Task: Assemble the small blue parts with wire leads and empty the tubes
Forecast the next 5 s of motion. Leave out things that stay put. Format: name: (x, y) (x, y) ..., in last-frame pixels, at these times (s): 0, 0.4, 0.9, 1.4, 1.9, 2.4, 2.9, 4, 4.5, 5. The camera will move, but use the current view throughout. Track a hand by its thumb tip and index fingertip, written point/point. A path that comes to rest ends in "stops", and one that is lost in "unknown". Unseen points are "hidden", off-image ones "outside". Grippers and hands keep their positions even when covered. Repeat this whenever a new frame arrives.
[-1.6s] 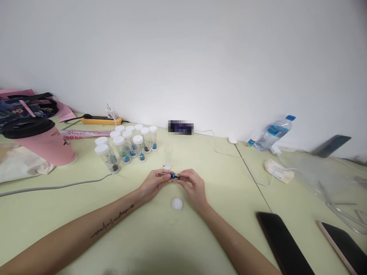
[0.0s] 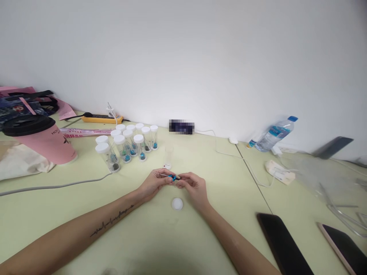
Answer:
right hand: (179, 181)/(179, 178) (180, 181)/(179, 178) (179, 181)/(179, 179) (178, 182)/(179, 176) (180, 180)/(179, 178) (178, 183)/(179, 176) (183, 176)/(178, 177) (178, 181)/(180, 183) (177, 183)/(179, 182) (178, 182)/(180, 186)

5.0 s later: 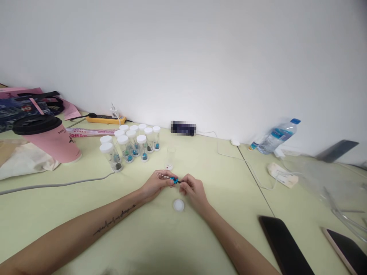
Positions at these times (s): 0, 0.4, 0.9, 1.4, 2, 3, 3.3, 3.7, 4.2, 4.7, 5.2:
right hand: (180, 183)/(182, 186) (180, 182)/(181, 188) (178, 184)/(182, 184) (180, 180)/(182, 191) (190, 175)/(180, 175) (189, 174)/(179, 185) (192, 174)/(181, 180) (191, 174)/(179, 183) (191, 175)/(179, 177) (182, 178)/(179, 188) (179, 182)/(177, 183)

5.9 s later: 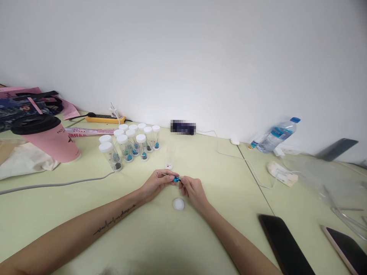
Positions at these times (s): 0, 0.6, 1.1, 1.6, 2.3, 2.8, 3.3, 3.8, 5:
right hand: (182, 177)/(180, 190) (180, 181)/(180, 178) (181, 180)/(180, 186) (180, 180)/(180, 185) (189, 174)/(179, 183) (192, 174)/(180, 178) (179, 180)/(179, 179) stops

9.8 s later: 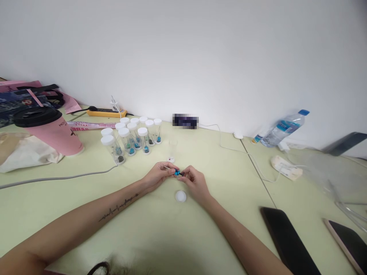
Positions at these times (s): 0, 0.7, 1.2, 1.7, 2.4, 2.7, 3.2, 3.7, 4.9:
right hand: (180, 175)/(183, 178) (180, 175)/(183, 179) (181, 174)/(183, 181) (179, 176)/(183, 176) (180, 173)/(183, 181) (194, 167)/(184, 170) (191, 167)/(181, 173) (191, 168)/(181, 169) unknown

